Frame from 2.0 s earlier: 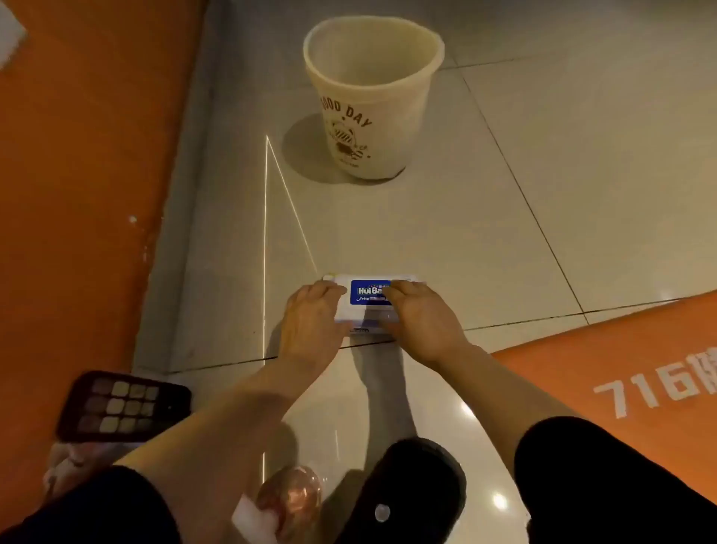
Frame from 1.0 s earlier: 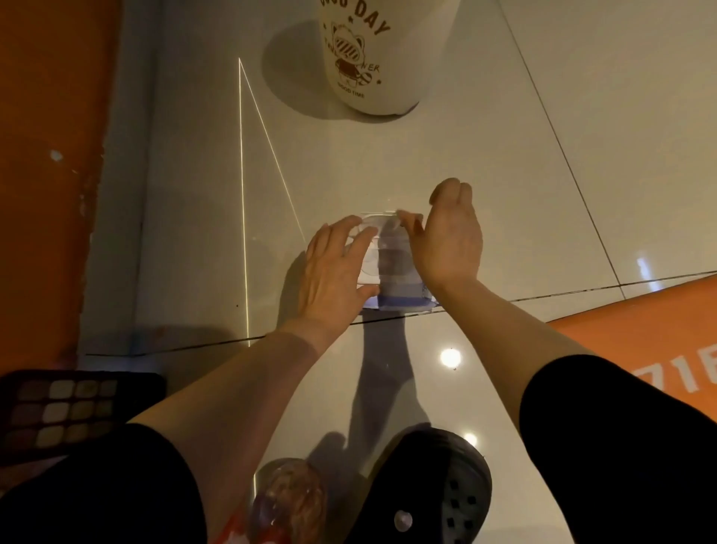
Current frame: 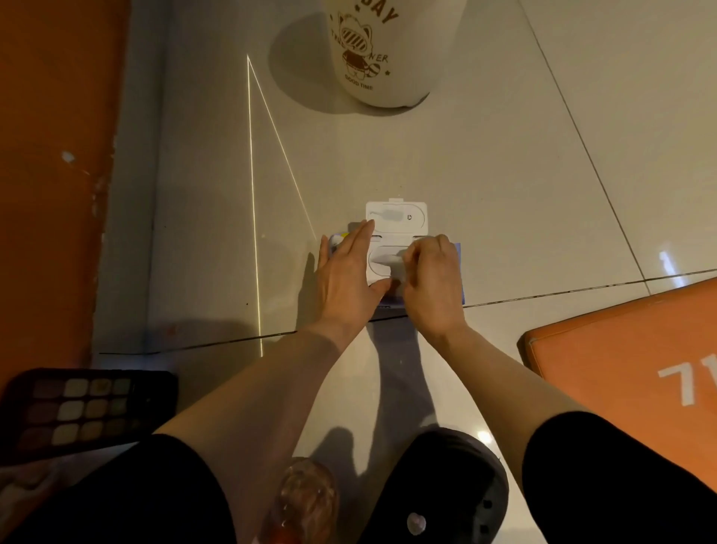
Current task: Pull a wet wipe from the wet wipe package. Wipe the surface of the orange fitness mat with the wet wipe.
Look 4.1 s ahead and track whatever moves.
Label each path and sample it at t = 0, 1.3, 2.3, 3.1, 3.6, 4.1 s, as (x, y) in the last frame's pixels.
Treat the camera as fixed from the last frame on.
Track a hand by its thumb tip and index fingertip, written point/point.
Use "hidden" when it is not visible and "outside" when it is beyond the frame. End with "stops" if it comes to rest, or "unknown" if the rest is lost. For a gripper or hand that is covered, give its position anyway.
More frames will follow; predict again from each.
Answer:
white wet wipe: (392, 259) (460, 234) (421, 263) outside (627, 393) (606, 371)
left hand: (385, 272)/(365, 215) (373, 219)/(357, 189) (392, 307)/(387, 264) outside (570, 402)/(579, 361) (534, 357)/(578, 363)
right hand: (415, 274)/(408, 265) (484, 250)/(467, 225) (419, 322)/(414, 269) outside (597, 438)/(616, 389) (567, 423)/(577, 369)

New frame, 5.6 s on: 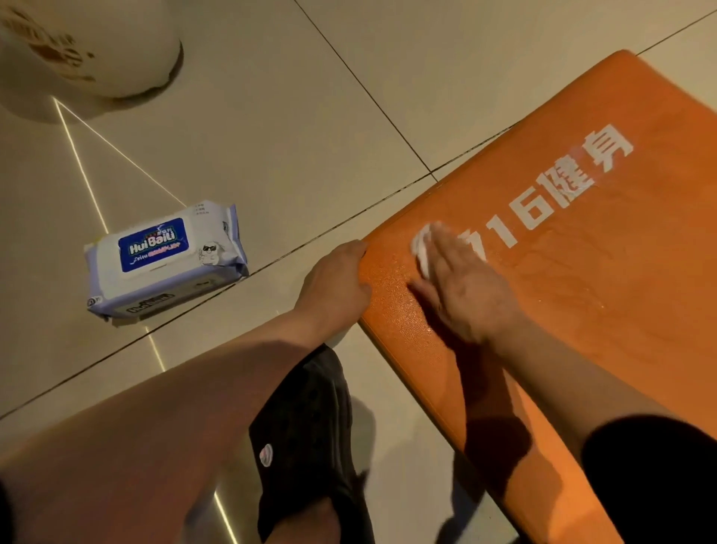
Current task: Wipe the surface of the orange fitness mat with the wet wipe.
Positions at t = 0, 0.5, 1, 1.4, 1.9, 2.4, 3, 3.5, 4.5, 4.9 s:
white wet wipe: (428, 247) (456, 198) (442, 198) (468, 187) (464, 204) (453, 224) (394, 281) (402, 278) outside (576, 77)
orange fitness mat: (594, 286) (594, 286) (594, 286) (594, 286) (594, 286) (594, 286) (594, 286) (606, 306) outside (621, 335)
left hand: (368, 279)/(374, 249) (365, 278)/(377, 232) (387, 278)/(384, 225) (424, 275)/(417, 210) (416, 292)/(403, 229) (381, 311)/(359, 249) (372, 319)/(374, 277) (355, 250)/(342, 226) outside (540, 137)/(544, 103)
right hand: (411, 278)/(428, 229) (432, 216)/(456, 180) (416, 218)/(436, 181) (471, 196)/(487, 161) (487, 232)/(469, 202) (473, 275)/(451, 222) (397, 336)/(388, 277) (397, 349)/(398, 287) outside (540, 149)/(545, 76)

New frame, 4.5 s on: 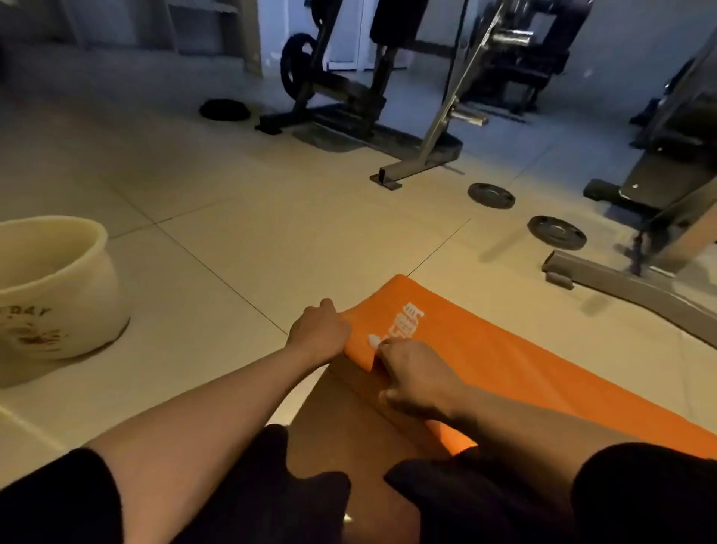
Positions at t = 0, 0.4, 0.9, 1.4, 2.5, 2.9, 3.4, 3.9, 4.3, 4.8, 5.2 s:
white wet wipe: (376, 342) (355, 326) (365, 333) (379, 327) (361, 317) (353, 324) (368, 312) (370, 327) (383, 312) (390, 309) (398, 304)
orange fitness mat: (504, 376) (465, 427) (433, 418) (437, 419) (426, 424) (421, 425) (420, 429) (415, 427) (408, 435) (414, 428) (417, 429)
left hand: (344, 318)/(333, 318) (352, 348)/(352, 330) (355, 361)/(353, 340) (353, 367)/(350, 348) (352, 372)/(349, 351) (351, 372)/(350, 350) (351, 371)/(350, 350) (366, 361)/(362, 338) (385, 349)/(380, 329) (387, 333)/(380, 318) (393, 330)/(387, 307)
right hand: (382, 389)/(389, 380) (350, 355)/(345, 326) (373, 344)/(363, 332) (362, 347)/(357, 332) (365, 336)/(355, 325) (364, 343)/(349, 333) (369, 328)/(365, 322) (366, 351)/(357, 337) (382, 327)/(377, 317) (388, 322)/(385, 309) (395, 318)/(393, 304)

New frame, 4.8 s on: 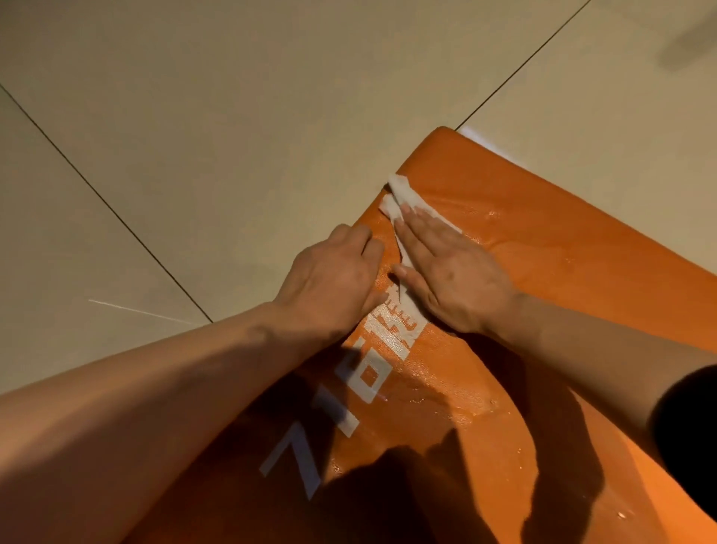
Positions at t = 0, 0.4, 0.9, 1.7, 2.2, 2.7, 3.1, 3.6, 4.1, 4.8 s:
white wet wipe: (410, 219) (432, 202) (448, 170) (475, 153) (506, 179) (490, 204) (465, 213) (440, 232) (421, 265) (379, 360)
orange fitness mat: (448, 387) (458, 380) (466, 375) (491, 358) (496, 395) (502, 406) (472, 427) (464, 436) (461, 437) (481, 500)
left hand: (394, 284)/(384, 241) (411, 274)/(405, 209) (427, 283)/(423, 201) (430, 285)/(427, 201) (423, 285)/(425, 205) (420, 287)/(426, 218) (416, 296)/(425, 235) (391, 355)/(404, 291) (355, 409)/(372, 344) outside/(275, 514)
right hand: (397, 262)/(400, 213) (418, 247)/(422, 197) (429, 207)/(443, 162) (457, 178)/(476, 137) (485, 207)/(504, 166) (461, 255)/(471, 206) (438, 262)/(449, 214) (405, 283)/(416, 233) (386, 326)/(397, 266) (344, 439)/(348, 355)

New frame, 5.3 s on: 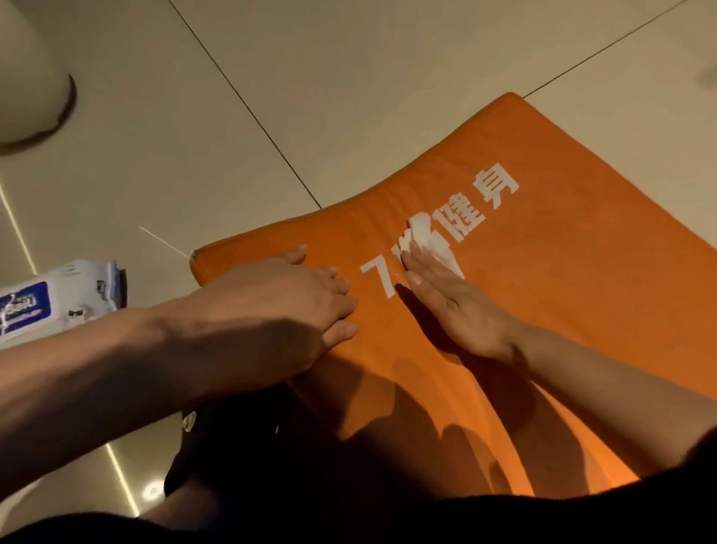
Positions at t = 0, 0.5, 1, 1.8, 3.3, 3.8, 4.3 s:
white wet wipe: (429, 243) (402, 265) (381, 273) (325, 309) hidden hidden (393, 395)
orange fitness mat: (499, 308) (496, 333) (498, 353) (450, 359) (462, 395) (491, 400) (514, 399)
left hand: (361, 323)/(371, 296) (309, 352)/(341, 298) (299, 371)/(315, 320) (272, 398)/(223, 255) (258, 446)/(255, 359) (292, 441)/(300, 390) (323, 439)/(321, 414)
right hand: (412, 277)/(399, 244) (384, 306)/(372, 262) (365, 311)/(350, 269) (312, 364)/(297, 303) unknown

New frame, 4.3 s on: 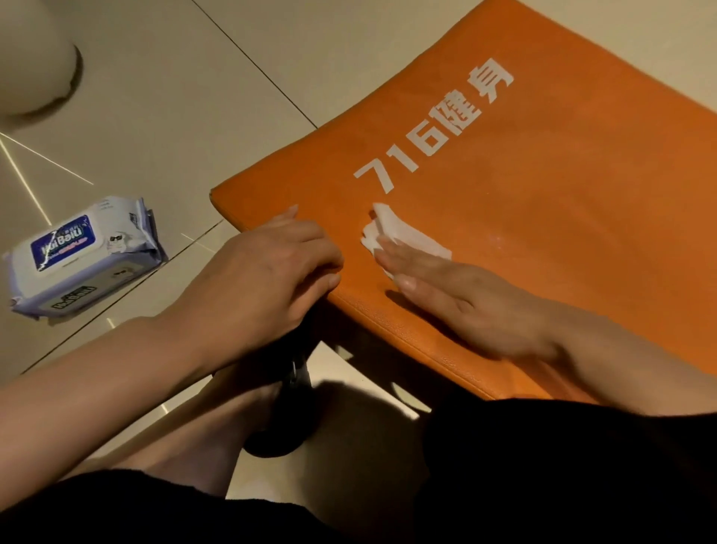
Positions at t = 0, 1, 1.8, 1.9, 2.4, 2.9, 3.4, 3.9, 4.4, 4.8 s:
white wet wipe: (398, 236) (421, 206) (456, 165) (454, 167) (462, 146) (469, 131) (490, 120) (508, 87) (522, 66) (537, 69)
orange fitness mat: (504, 213) (516, 208) (499, 184) (501, 182) (498, 177) (489, 182) (489, 178) (473, 187) (475, 189) (483, 186)
left hand: (340, 273)/(338, 266) (372, 253)/(370, 248) (391, 202)/(400, 171) (391, 202)/(400, 168) (398, 195)/(408, 181) (401, 176)/(424, 142) (405, 175)/(424, 148) (452, 157)/(473, 103) (442, 166)/(469, 111) (450, 158)/(466, 122)
right hand: (399, 271)/(370, 244) (402, 241)/(388, 213) (438, 202)/(422, 172) (439, 201)/(424, 177) (448, 177)/(435, 160) (450, 165)/(449, 144) (468, 157)/(465, 137) (474, 119)/(483, 101) (481, 96)/(497, 74) (496, 100)/(513, 77)

